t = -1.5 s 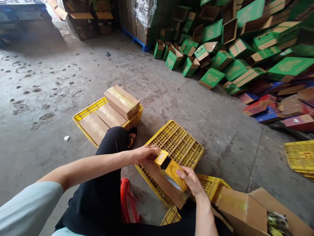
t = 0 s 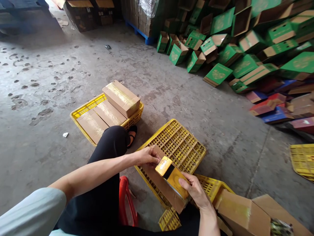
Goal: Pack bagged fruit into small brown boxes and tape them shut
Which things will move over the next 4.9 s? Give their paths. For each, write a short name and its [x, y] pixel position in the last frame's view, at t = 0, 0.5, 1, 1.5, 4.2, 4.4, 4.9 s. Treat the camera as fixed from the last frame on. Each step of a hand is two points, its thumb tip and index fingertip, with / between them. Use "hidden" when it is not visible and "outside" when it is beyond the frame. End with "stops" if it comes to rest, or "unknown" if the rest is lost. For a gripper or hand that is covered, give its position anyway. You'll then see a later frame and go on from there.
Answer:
yellow tape dispenser: [173, 176] [172, 173] [171, 174] [171, 175] hidden hidden [163, 173]
left hand: [165, 164]/[160, 162] [165, 158]/[160, 158] [164, 156]/[158, 155] [159, 148]/[155, 149] [149, 145]/[155, 151] [148, 143]/[154, 144] [151, 178]/[155, 149]
right hand: [178, 177]/[172, 175] [174, 173]/[170, 171] [173, 174]/[173, 180] [174, 178]/[176, 184] unknown

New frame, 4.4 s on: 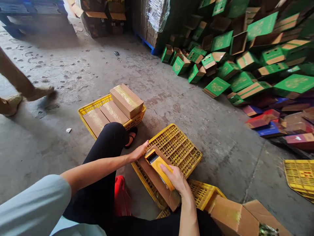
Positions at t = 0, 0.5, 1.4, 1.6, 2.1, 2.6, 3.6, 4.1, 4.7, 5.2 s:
yellow tape dispenser: hidden [162, 170] [169, 178] [170, 180] [169, 181] [172, 187] [177, 193] [177, 193] [179, 199] [176, 183]
small brown cardboard box: [159, 178] [161, 180] [163, 179] [164, 180] [163, 180] [165, 180] [167, 180] [166, 179] [165, 178] [164, 162]
left hand: [149, 142]/[154, 144] [150, 173]/[155, 148] [151, 170]/[158, 154] [153, 175]/[161, 159] [151, 179]/[161, 161] [150, 184]/[161, 162] [153, 186]/[165, 168] [155, 181]/[167, 169] [155, 184]/[168, 170] [158, 171]/[171, 163]

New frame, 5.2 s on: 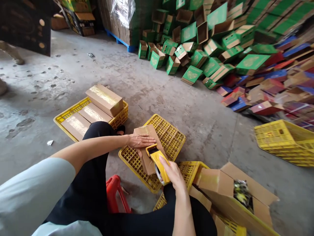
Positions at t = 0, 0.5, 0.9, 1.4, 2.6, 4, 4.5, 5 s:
yellow tape dispenser: [159, 163] [160, 167] [161, 172] [160, 173] [154, 173] [153, 185] [155, 186] [156, 202]
left hand: [144, 157]/[155, 148] [144, 159]/[155, 146] [144, 159]/[154, 146] [146, 165]/[156, 151] [146, 161]/[157, 152] [147, 175]/[158, 158] [146, 175]/[158, 158] [146, 174]/[159, 160]
right hand: [158, 157]/[161, 168] [159, 161]/[160, 170] [159, 167]/[160, 176] [160, 167]/[160, 176] [156, 168]/[152, 176] [153, 177]/[151, 183] [156, 177]/[154, 192] [158, 188]/[153, 205]

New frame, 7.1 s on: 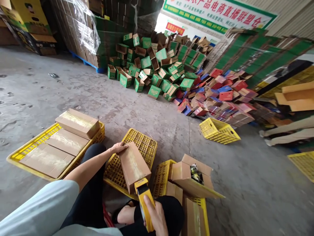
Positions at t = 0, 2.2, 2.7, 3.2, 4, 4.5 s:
yellow tape dispenser: hidden [148, 193] [141, 198] [141, 196] [145, 208] [148, 196]
small brown cardboard box: [133, 167] [130, 187] [128, 187] [128, 187] [128, 186] [129, 180]
left hand: [128, 145]/[125, 147] [127, 187]/[137, 159] [120, 197]/[138, 167] [124, 195]/[140, 169] [123, 197]/[140, 166] [129, 195]/[143, 172]

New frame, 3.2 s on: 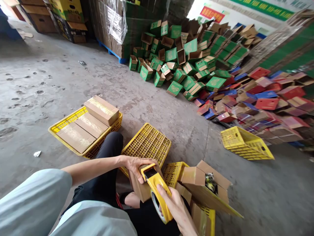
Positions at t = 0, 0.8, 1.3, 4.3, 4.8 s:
yellow tape dispenser: [158, 193] [161, 205] [164, 195] hidden [156, 205]
small brown cardboard box: [145, 180] [145, 179] [146, 174] [150, 175] [149, 168]
left hand: [141, 187]/[157, 166] [140, 188]/[157, 163] [146, 188]/[161, 170] [143, 201]/[159, 185] [152, 150]/[145, 154]
right hand: [158, 181]/[157, 191] [160, 193]/[160, 205] [164, 186]/[162, 196] unknown

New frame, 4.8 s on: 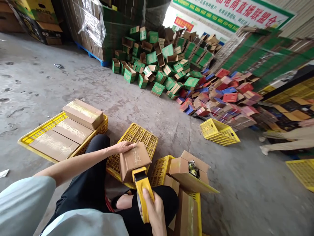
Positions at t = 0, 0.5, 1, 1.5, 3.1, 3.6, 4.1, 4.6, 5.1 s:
yellow tape dispenser: [143, 194] [134, 164] [133, 163] [136, 167] [139, 175] [141, 180] [144, 186] [143, 185] [141, 184]
small brown cardboard box: [135, 162] [134, 165] [132, 169] [134, 171] stops
right hand: [144, 186]/[141, 195] [132, 158]/[134, 165] [131, 154]/[133, 162] [134, 161]/[136, 168] [138, 169]/[139, 177] [139, 172]/[140, 180] [142, 177]/[143, 185] stops

